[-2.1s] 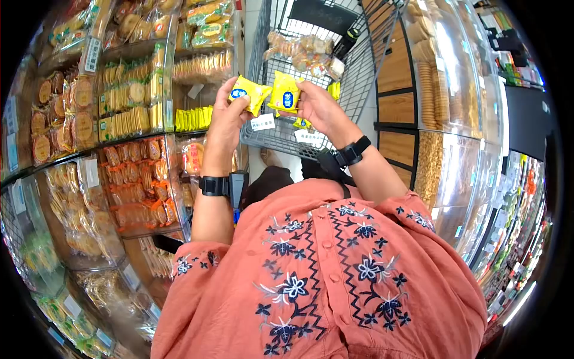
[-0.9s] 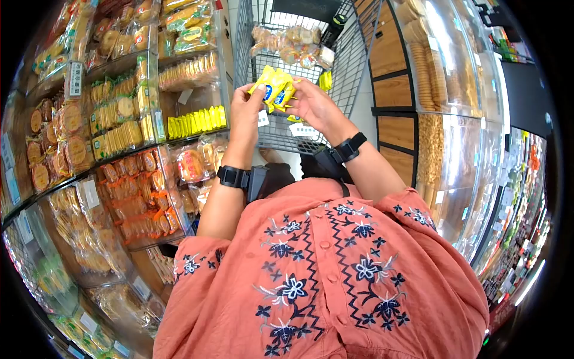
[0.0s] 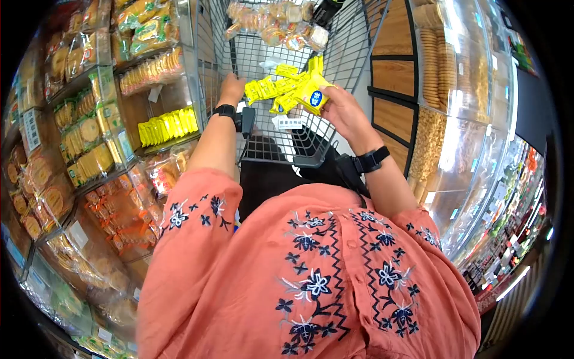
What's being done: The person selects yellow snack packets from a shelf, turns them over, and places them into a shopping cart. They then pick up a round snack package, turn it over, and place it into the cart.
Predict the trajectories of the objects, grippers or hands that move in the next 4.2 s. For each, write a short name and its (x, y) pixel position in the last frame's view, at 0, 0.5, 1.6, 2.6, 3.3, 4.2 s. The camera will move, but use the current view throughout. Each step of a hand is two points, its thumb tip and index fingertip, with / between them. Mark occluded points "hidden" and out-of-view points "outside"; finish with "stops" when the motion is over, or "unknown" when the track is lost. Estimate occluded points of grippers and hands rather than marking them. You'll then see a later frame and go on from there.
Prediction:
yellow snack packet: (313, 93) (324, 97) (260, 114) (228, 143) (206, 143) (152, 140)
yellow snack packet: (255, 91) (262, 87) (214, 120) (194, 165) (184, 159) (141, 151)
left hand: (244, 78)/(236, 75) (252, 89)/(248, 84) (217, 122)/(208, 108) (201, 162)/(189, 139) (209, 151)/(187, 136) (160, 152)/(133, 153)
right hand: (322, 87)/(315, 84) (330, 90)/(324, 87) (268, 104)/(265, 101) (222, 129)/(223, 124) (195, 128)/(185, 136) (145, 138)/(156, 122)

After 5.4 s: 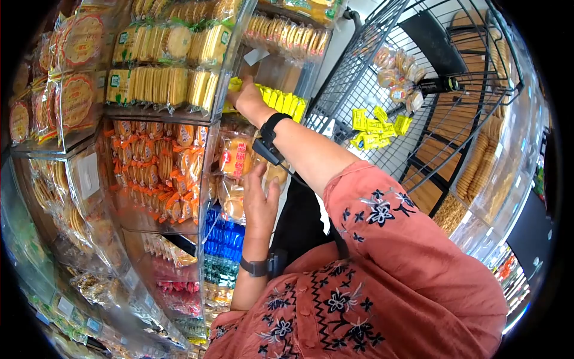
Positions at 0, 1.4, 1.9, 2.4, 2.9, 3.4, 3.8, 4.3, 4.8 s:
yellow snack packet: (403, 125) (403, 125) (403, 125) (403, 125) (403, 125) (403, 125) (406, 124) (380, 136) (416, 149)
left hand: (274, 180)/(263, 166) (280, 180)/(272, 170) (280, 185)/(274, 173) (297, 171)/(291, 157) (412, 137)/(409, 123) (412, 125)/(410, 111) (407, 127)/(408, 118) (382, 138)/(376, 131) (413, 154)/(407, 151)
right hand: (220, 92)/(242, 78) (226, 95)/(232, 80) (236, 97)/(239, 81) (316, 112)/(309, 103) (427, 160)/(420, 153) (451, 164)/(445, 158) (450, 164)/(444, 158) (450, 164)/(444, 159) (435, 162)/(434, 154)

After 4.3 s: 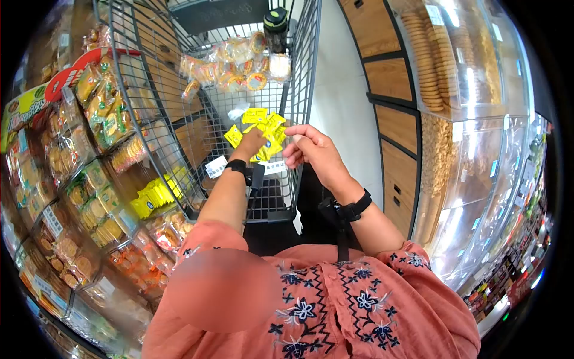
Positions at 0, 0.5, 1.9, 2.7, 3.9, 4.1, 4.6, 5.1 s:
yellow snack packet: (266, 136) (246, 157) (213, 223) (209, 227) (202, 232) (203, 229) (224, 202) (265, 163)
left hand: (266, 139)/(261, 134) (243, 167)/(244, 163) (223, 238)/(213, 213) (214, 246)/(209, 222) (209, 247)/(206, 227) (207, 249)/(208, 233) (215, 217)/(218, 205) (217, 147)/(210, 137)
right hand: (298, 136)/(287, 135) (270, 156)/(272, 141) (207, 213)/(209, 210) (207, 220)/(206, 212) (199, 228)/(204, 222) (203, 220)/(207, 215) (229, 200)/(227, 191) (273, 157)/(272, 151)

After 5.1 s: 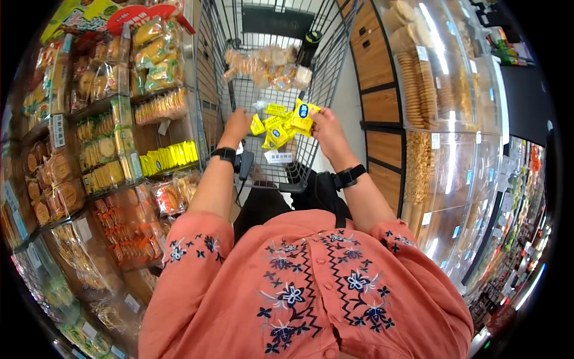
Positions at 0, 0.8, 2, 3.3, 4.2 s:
yellow snack packet: (304, 115) (307, 116) (453, 298) (396, 301) (302, 204)
yellow snack packet: (257, 126) (260, 129) (422, 328) (383, 327) (283, 215)
left hand: (250, 115)/(244, 109) (258, 127)/(253, 120) (413, 328)/(442, 328) (377, 314)/(371, 322) (279, 214)/(274, 194)
right hand: (312, 110)/(310, 109) (314, 110)/(311, 110) (449, 295)/(452, 264) (398, 310)/(385, 279) (303, 217)/(289, 193)

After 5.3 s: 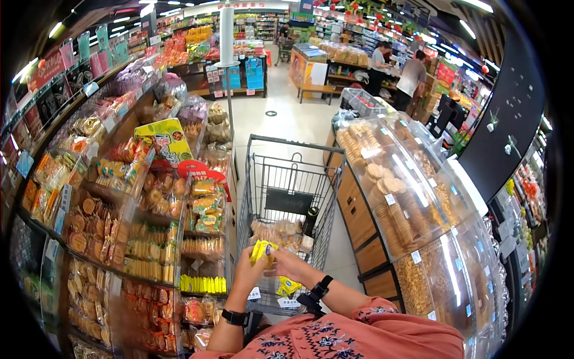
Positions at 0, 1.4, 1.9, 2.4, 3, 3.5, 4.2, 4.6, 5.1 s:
yellow snack packet: (267, 250) (314, 247) (313, 247) (285, 236) (254, 244) (250, 246) (250, 244) (249, 246) (250, 249)
yellow snack packet: (257, 251) (307, 249) (306, 249) (276, 238) (245, 245) (241, 247) (240, 248) (239, 251) (238, 253)
yellow snack packet: hidden (294, 283) (288, 283) (256, 232) (235, 243) (233, 245) (231, 250) (225, 251) (224, 255)
left hand: (263, 259)/(255, 249) (296, 281)/(281, 276) (290, 280)/(282, 279) (256, 235)/(252, 233) (232, 250)/(232, 244) (227, 253)/(226, 244) (229, 257)/(228, 249) (220, 257)/(219, 250) (217, 260)/(217, 252)
right hand: (272, 251)/(264, 252) (317, 243)/(312, 246) (315, 243)/(309, 246) (289, 231)/(280, 229) (256, 237)/(246, 235) (254, 236)/(243, 235) (254, 239)/(245, 237) (254, 241)/(244, 239) (253, 243)/(245, 241)

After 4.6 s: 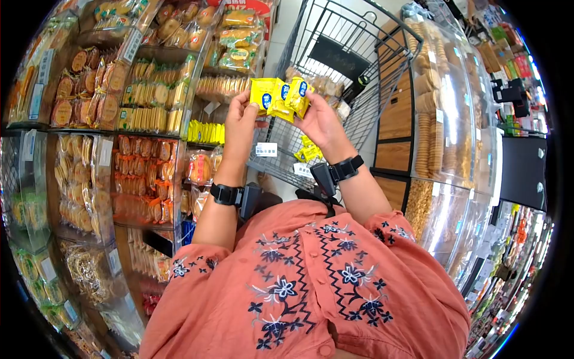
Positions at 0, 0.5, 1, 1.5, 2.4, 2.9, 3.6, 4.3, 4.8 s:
yellow snack packet: (299, 95) (298, 100) (295, 102) (293, 105) (283, 121) (282, 127) (281, 124) (273, 114) (273, 117)
yellow snack packet: (283, 99) (281, 102) (277, 104) (276, 105) (265, 123) (266, 133) (271, 130) (258, 106) (257, 106)
yellow snack packet: (263, 95) (260, 101) (256, 102) (253, 104) (250, 108) (254, 122) (258, 130) (249, 114) (250, 117)
left hand: (255, 103)/(254, 93) (249, 107)/(249, 95) (245, 109)/(244, 97) (243, 111)/(243, 100) (244, 105)/(243, 98) (250, 111)/(254, 112) (251, 117)/(251, 120) (237, 111)/(240, 107) (238, 115)/(239, 111)
right hand: (308, 91)/(294, 85) (307, 94)/(293, 88) (303, 96)/(289, 91) (300, 100)/(289, 93) (287, 114)/(278, 112) (285, 121)/(277, 119) (284, 115)/(279, 116) (281, 111)/(280, 112) (282, 110)/(277, 111)

